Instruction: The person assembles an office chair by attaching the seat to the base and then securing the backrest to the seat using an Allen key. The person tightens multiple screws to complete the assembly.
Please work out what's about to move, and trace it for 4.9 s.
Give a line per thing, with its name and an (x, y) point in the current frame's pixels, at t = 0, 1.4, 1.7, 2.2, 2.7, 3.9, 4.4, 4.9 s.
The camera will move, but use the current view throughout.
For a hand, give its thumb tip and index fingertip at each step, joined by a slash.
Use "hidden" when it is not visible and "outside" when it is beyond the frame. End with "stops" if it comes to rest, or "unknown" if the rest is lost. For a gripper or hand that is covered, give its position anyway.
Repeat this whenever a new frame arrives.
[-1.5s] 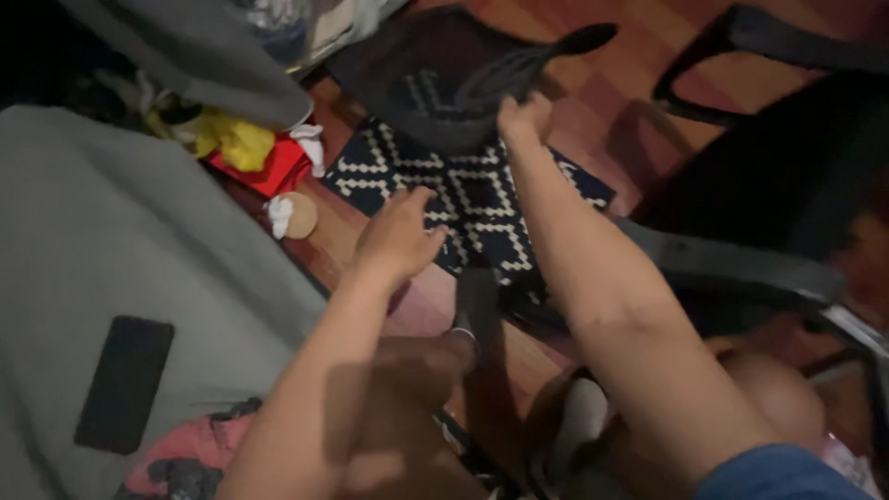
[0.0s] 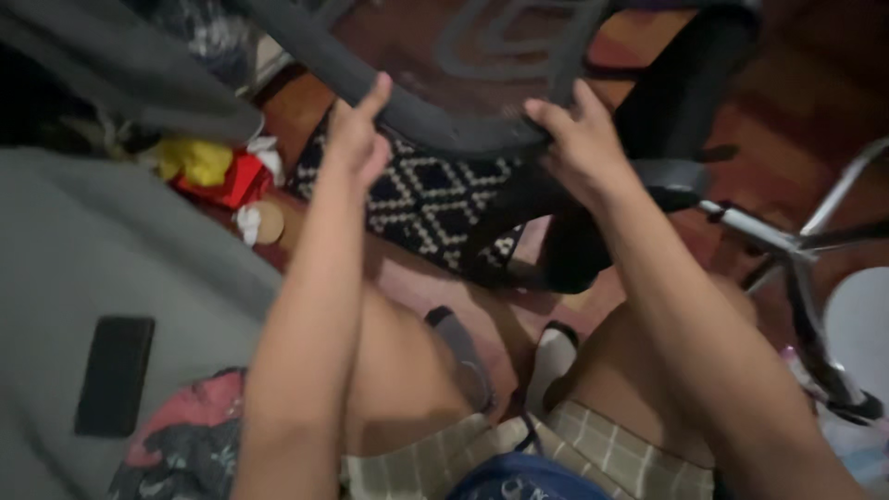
black mesh chair backrest: (438, 42) (390, 105) (406, 93) (393, 68) (480, 16) (517, 10) (507, 16) (494, 26)
metal Allen key: hidden (447, 172) (463, 153) hidden hidden hidden hidden hidden
left hand: (385, 75)/(382, 58) (378, 210)/(376, 207) (385, 186)/(379, 183) (391, 164)/(387, 188) (502, 132)/(450, 132) (533, 146)/(483, 134) (525, 158)/(477, 145) (525, 159)/(475, 146)
right hand: (533, 108)/(537, 88) (425, 164)/(437, 162) (447, 143)/(460, 131) (538, 98)/(527, 97) (638, 102)/(635, 90) (638, 123)/(645, 106) (616, 145)/(638, 130) (612, 152)/(647, 139)

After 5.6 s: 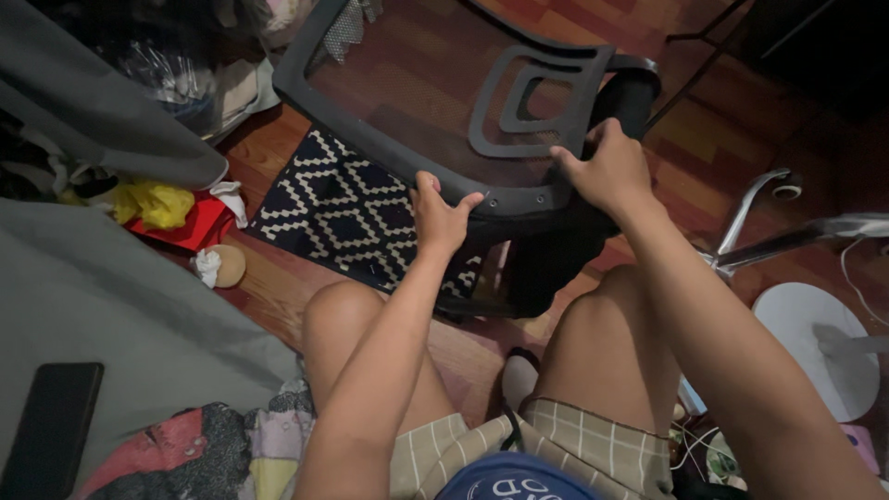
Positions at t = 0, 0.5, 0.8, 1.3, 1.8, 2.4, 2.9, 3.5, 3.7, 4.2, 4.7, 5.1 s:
black mesh chair backrest: (447, 89) (444, 86) (449, 82) (458, 85) (433, 69) (433, 80) (453, 78) (472, 70) (474, 68) (468, 67) (479, 78) (465, 88)
left hand: (480, 197)/(436, 186) (479, 201)/(436, 189) (479, 203)/(438, 190) (474, 191)/(443, 188) (454, 177)/(420, 177) (442, 184)/(399, 187) (447, 182)/(414, 180) (454, 167)/(424, 162) (452, 155)/(421, 152) (440, 154)/(404, 163) (445, 164)/(423, 166) (475, 184)/(430, 173)
right hand: (558, 154)/(598, 142) (557, 150)/(559, 152) (560, 145)/(560, 145) (565, 144)/(566, 146) (562, 135)/(555, 134) (556, 142)/(547, 136) (573, 140)/(565, 135) (583, 118)/(577, 117) (591, 113)/(584, 112) (587, 107)/(581, 108) (594, 111)/(590, 108) (577, 125)/(573, 127)

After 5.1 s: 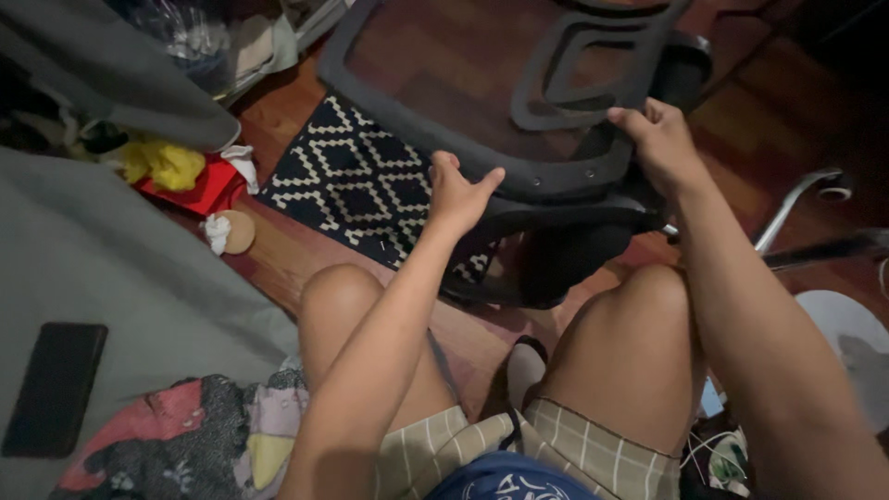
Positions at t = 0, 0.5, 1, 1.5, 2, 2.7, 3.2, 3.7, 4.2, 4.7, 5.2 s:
black mesh chair backrest: (497, 67) (494, 64) (486, 68) (467, 69) (457, 69) (457, 73) (447, 66) (445, 64) (448, 66) (462, 74) (467, 77)
left hand: (500, 171)/(453, 157) (488, 182)/(459, 166) (504, 198)/(484, 167) (498, 165)/(449, 164) (493, 172)/(451, 162) (494, 173)/(453, 165) (491, 177)/(449, 171) (482, 184)/(442, 181) (490, 174)/(451, 168) (495, 174)/(457, 165) (502, 175)/(464, 169)
right hand: (618, 113)/(612, 115) (612, 111)/(604, 111) (600, 105)/(590, 107) (589, 123)/(592, 122) (576, 136)/(596, 144) (582, 134)/(583, 145) (578, 132)/(580, 144) (567, 145)/(586, 154) (576, 137)/(596, 152) (583, 138)/(605, 149) (546, 127)/(547, 106)

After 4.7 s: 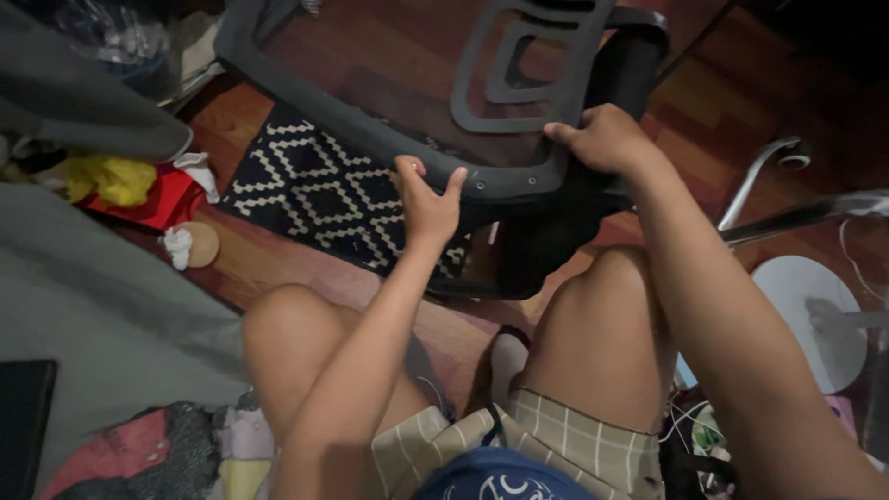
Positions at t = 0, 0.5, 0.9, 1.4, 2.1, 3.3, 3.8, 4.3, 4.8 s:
black mesh chair backrest: (420, 69) (425, 72) (431, 71) (431, 67) (430, 67) (428, 54) stops
left hand: (463, 172)/(422, 166) (470, 173)/(430, 169) (469, 177)/(435, 161) (463, 178)/(429, 153) (474, 167)/(434, 137) (475, 139)/(434, 105) (475, 138)/(435, 107) stops
right hand: (550, 130)/(573, 139) (510, 124)/(509, 101) (433, 173)/(428, 161) (429, 166)/(430, 157) (501, 151)/(509, 146) (502, 134)/(502, 128) (498, 142)/(494, 137) (500, 148)/(496, 146) (489, 154)/(504, 143)

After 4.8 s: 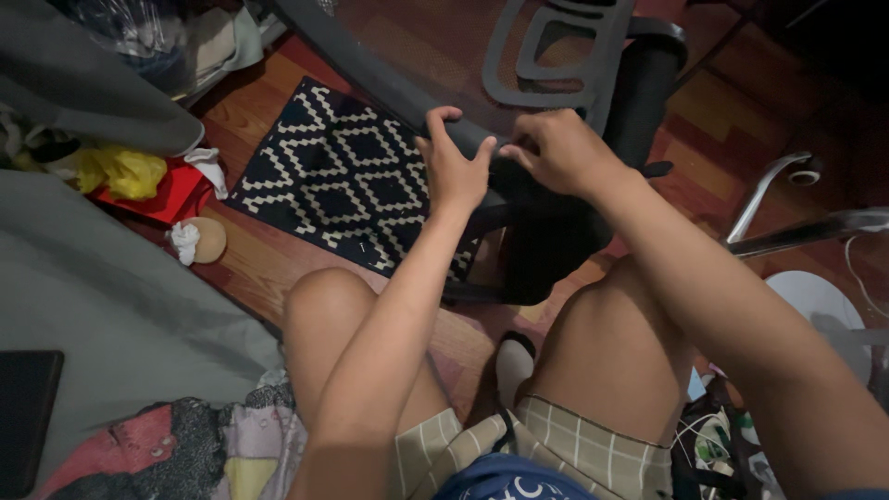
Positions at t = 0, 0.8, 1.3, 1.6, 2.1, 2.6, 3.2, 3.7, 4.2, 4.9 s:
black mesh chair backrest: (451, 50) (437, 53) (432, 59) (438, 61) (431, 61) (424, 59) (425, 49) (427, 54) (425, 62) (439, 66)
small metal screw: (501, 153) (497, 158) (491, 164) (498, 164) (497, 166) (494, 171) (500, 171) (505, 171) (502, 180) (502, 180)
left hand: (494, 141)/(453, 108) (485, 149)/(444, 117) (473, 157)/(413, 162) (489, 167)/(481, 165) (486, 171)/(475, 193) (487, 176)/(483, 171) (485, 168)/(482, 172) (489, 171)/(480, 182) (490, 175)/(478, 176) (488, 173)/(480, 183)
right hand: (502, 154)/(518, 144) (503, 163)/(519, 149) (497, 172)/(510, 157) (504, 171)/(514, 158) (505, 170)/(514, 159) (502, 173)/(509, 162) (502, 179)/(508, 165) (506, 190)/(509, 162) (591, 58)/(604, 77) (590, 62)/(580, 69)

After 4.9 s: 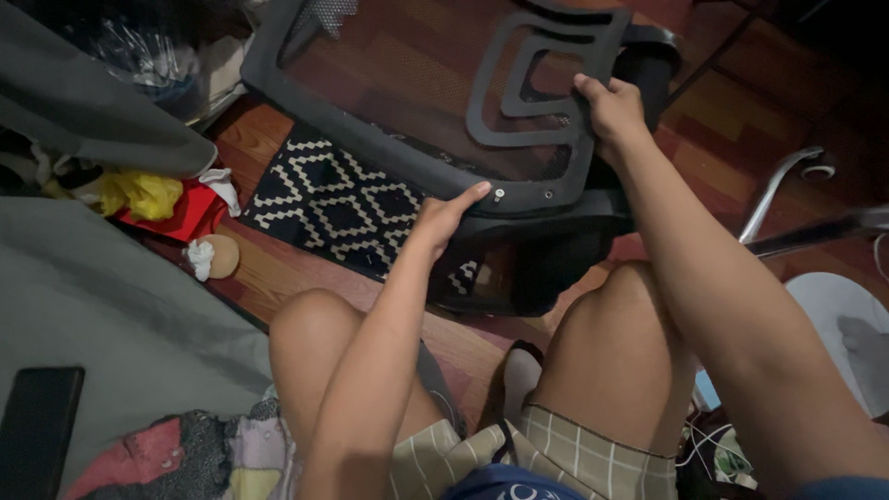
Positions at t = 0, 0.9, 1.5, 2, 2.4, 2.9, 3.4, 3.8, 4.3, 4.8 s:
black mesh chair backrest: (433, 86) (442, 75) (463, 11) (418, 45) (382, 92) (424, 70) (424, 94) (428, 108) (448, 75) (551, 68)
left hand: (484, 188)/(479, 197) (508, 194)/(501, 186) (382, 147)/(401, 135) outside outside (358, 134)/(384, 138) (432, 183)/(439, 166) (443, 186)/(457, 178) (391, 174)/(412, 167) (424, 196)/(427, 218)
right hand: (581, 76)/(573, 82) (584, 78)/(573, 84) (625, 21)/(625, 23) (529, 115)/(546, 102) (507, 135)/(508, 121) (571, 77)/(589, 89) (550, 91)/(547, 108) (537, 109)/(544, 124) (569, 57)/(555, 78) outside/(649, 9)

